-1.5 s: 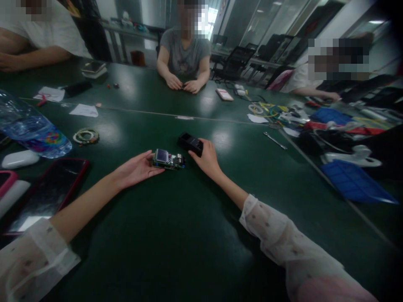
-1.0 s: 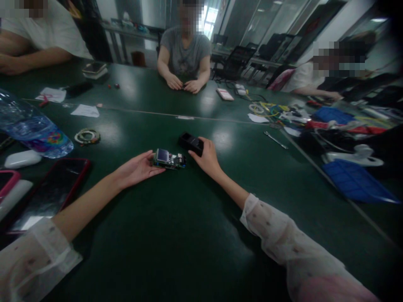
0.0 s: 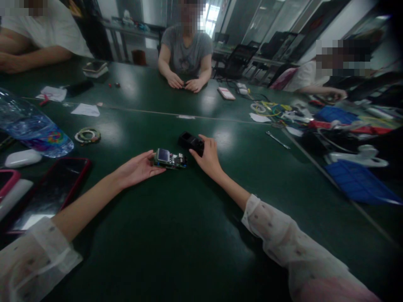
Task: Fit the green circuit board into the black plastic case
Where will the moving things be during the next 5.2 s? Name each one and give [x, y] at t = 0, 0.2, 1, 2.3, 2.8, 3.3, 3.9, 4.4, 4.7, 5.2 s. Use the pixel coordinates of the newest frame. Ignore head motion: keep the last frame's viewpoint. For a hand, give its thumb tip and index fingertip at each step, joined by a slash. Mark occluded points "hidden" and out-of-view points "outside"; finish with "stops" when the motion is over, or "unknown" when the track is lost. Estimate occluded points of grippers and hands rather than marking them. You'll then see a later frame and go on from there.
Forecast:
black plastic case: [192, 143] [192, 144] [198, 137] [171, 161] stops
left hand: [155, 152]/[162, 152] [154, 153]/[161, 152] [154, 152]/[162, 151] [158, 160]/[164, 151] [157, 161]/[165, 151] [157, 155]/[164, 153] stops
right hand: [193, 150]/[198, 135] [193, 150]/[198, 136] [199, 145]/[207, 133] [174, 172]/[174, 153] stops

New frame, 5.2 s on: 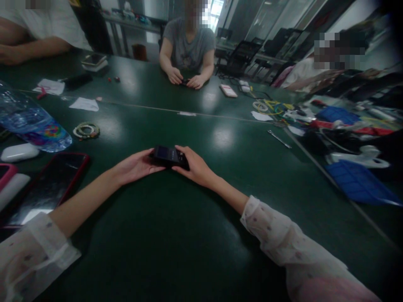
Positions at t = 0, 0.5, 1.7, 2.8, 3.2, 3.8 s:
black plastic case: [171, 157] [171, 157] [195, 139] [194, 140] [194, 140] [196, 137]
right hand: [174, 169]/[174, 147] [173, 171]/[174, 147] [196, 146]/[203, 134] stops

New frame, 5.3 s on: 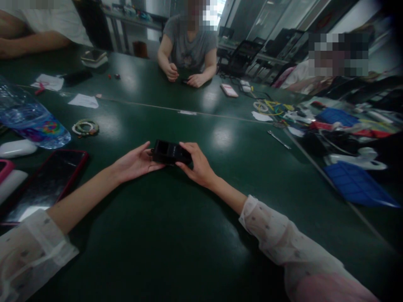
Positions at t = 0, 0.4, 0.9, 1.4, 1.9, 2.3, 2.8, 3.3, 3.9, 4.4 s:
left hand: [151, 143]/[163, 147] [155, 149]/[162, 147] [156, 151]/[163, 146] [153, 150]/[161, 145] [154, 150]/[162, 143] [157, 150]/[163, 143] [154, 146]/[160, 145] stops
right hand: [178, 165]/[180, 142] [174, 167]/[173, 145] [174, 168]/[174, 147] [182, 158]/[178, 144] [185, 154]/[177, 145] [183, 153]/[176, 149] [176, 166]/[176, 148] stops

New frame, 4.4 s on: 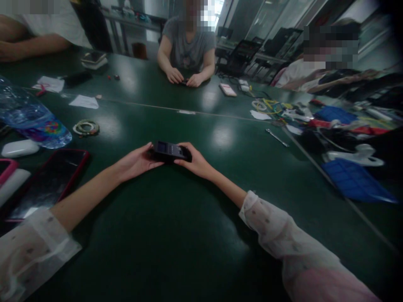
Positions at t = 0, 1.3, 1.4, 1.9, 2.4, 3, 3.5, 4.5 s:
black plastic case: [172, 152] [188, 136] [189, 136] [188, 140] [188, 140] [187, 140] [187, 140] [190, 138]
right hand: [175, 162]/[176, 147] [188, 145]/[195, 134] [189, 145]/[196, 134] [188, 149]/[193, 136] [188, 149]/[193, 135] [189, 148]/[193, 137] [188, 149]/[193, 136] [190, 146]/[197, 135]

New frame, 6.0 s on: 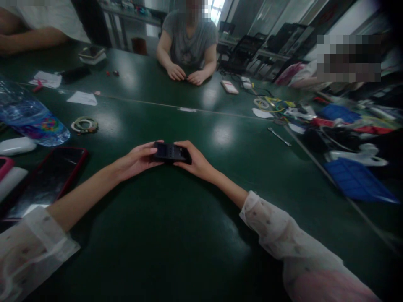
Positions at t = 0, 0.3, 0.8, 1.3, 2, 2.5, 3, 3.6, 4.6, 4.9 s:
green circuit board with screen: [169, 152] [168, 152] [169, 150] [169, 148] [170, 145] [170, 142] [171, 143] [172, 141] [172, 146] [172, 146]
black plastic case: [172, 153] [171, 153] [172, 152] [171, 151] [171, 148] [171, 145] [172, 146] [173, 144] [174, 148] [174, 148]
left hand: [158, 150]/[163, 142] [156, 150]/[163, 141] [155, 145]/[162, 143] [154, 145]/[163, 142] [155, 137]/[167, 138] [154, 133]/[168, 136] [157, 136]/[173, 136] [158, 134]/[175, 137] [156, 135]/[173, 141] [156, 135]/[174, 142]
right hand: [175, 165]/[173, 144] [175, 166]/[174, 145] [175, 165]/[175, 144] [173, 165]/[175, 144] [172, 158]/[177, 141] [171, 157]/[176, 141] [172, 158]/[178, 140] [175, 154]/[179, 135] [177, 159]/[177, 139] [175, 160]/[177, 140]

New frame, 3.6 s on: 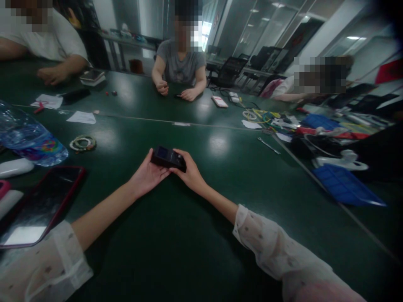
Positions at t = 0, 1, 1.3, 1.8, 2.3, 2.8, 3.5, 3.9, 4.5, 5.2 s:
black plastic case: [169, 159] [170, 162] [169, 163] [170, 162] [173, 160] [192, 142] [187, 150] stops
right hand: [171, 168]/[174, 150] [173, 173]/[172, 154] [171, 175]/[172, 155] [171, 175]/[173, 156] [173, 173]/[176, 154] [190, 152]/[197, 138] [187, 156]/[192, 142] [191, 151]/[192, 143] [185, 157]/[191, 144] [189, 155]/[194, 142]

